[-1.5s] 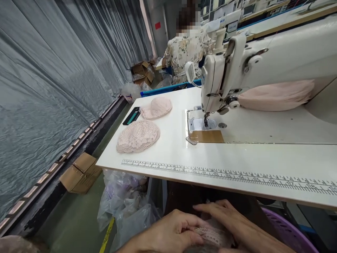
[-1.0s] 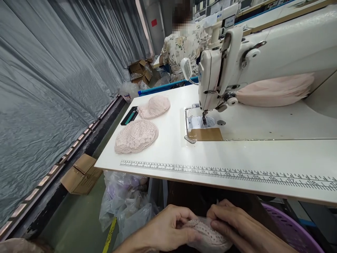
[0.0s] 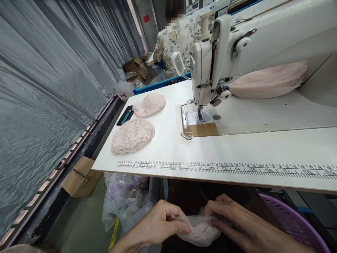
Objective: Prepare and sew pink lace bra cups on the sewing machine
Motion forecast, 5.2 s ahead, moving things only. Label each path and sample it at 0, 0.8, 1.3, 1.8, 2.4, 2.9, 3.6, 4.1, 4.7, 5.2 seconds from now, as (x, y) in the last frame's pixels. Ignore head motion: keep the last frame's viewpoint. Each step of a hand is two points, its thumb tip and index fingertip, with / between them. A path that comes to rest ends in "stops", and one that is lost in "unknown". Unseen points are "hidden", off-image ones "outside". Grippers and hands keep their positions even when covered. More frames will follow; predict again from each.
pink lace bra cup with sheer mesh lining: (200, 231) (204, 242) (198, 235) (181, 196) (203, 221) (207, 228) (209, 235) (206, 234) (208, 234) (217, 239)
left hand: (192, 230)/(191, 232) (206, 248)/(205, 241) (192, 238)/(190, 238) (180, 192)/(177, 198) (203, 233)/(194, 227) (208, 236)/(201, 228) (206, 242)/(204, 237) (203, 239)/(196, 236) (213, 251)/(203, 238) (217, 245)/(210, 239)
right hand: (214, 221)/(209, 226) (221, 248)/(217, 246) (212, 226)/(213, 232) unknown

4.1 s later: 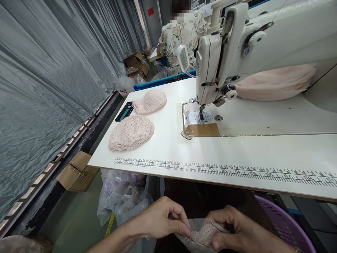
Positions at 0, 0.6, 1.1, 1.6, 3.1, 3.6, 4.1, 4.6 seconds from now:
pink lace bra cup with sheer mesh lining: (203, 236) (204, 236) (213, 241) (214, 244) (214, 241) (211, 240) (211, 241) (216, 238)
left hand: (200, 241)/(192, 237) outside/(198, 239) (213, 247)/(206, 240) (212, 246)/(209, 243) (199, 251)/(203, 242) outside/(202, 239) (199, 245)/(203, 237) (205, 247)/(209, 234)
right hand: (207, 248)/(208, 246) (207, 241)/(216, 244) (212, 236)/(223, 250) (219, 242)/(226, 252) (218, 235)/(229, 247) (216, 233)/(230, 248) outside/(228, 252) (225, 246)/(232, 247)

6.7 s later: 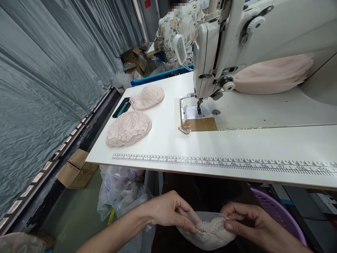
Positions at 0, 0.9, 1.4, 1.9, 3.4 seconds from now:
pink lace bra cup with sheer mesh lining: (208, 231) (206, 226) (203, 224) (201, 227) (224, 199)
pink floral lace cup piece: (130, 128) (130, 128) (130, 128) (130, 128) (139, 133)
left hand: (203, 238)/(205, 226) (209, 233)/(207, 225) (205, 216)/(203, 219) (207, 223)/(202, 224) (138, 103)/(136, 112)
right hand: (219, 222)/(223, 228) (218, 226)/(218, 217) (218, 208)/(226, 221) (211, 217)/(216, 225) (241, 183)/(245, 203)

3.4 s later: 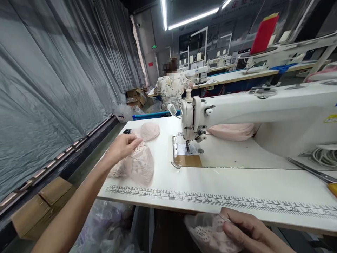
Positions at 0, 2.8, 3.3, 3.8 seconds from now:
pink lace bra cup with sheer mesh lining: (210, 234) outside (211, 200) (204, 163)
left hand: (143, 141)/(140, 148) (232, 252)/(217, 252) unknown

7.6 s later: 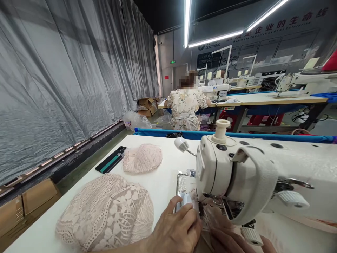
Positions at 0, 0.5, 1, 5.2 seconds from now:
pink lace bra cup with sheer mesh lining: (212, 219) (213, 227) outside hidden
left hand: (200, 224)/(199, 222) (197, 235)/(197, 226) outside unknown

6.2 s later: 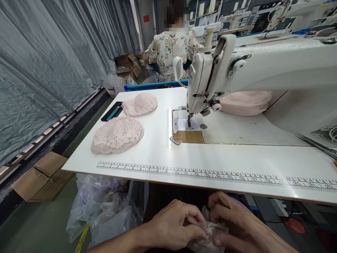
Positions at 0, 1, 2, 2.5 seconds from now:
pink lace bra cup with sheer mesh lining: (209, 235) (211, 242) (206, 244) (203, 243)
left hand: (209, 235)/(209, 234) outside/(203, 247) (201, 248)/(205, 247) outside/(194, 245)
right hand: (210, 229)/(217, 234) (215, 243)/outside (209, 244)/outside (210, 245)/outside

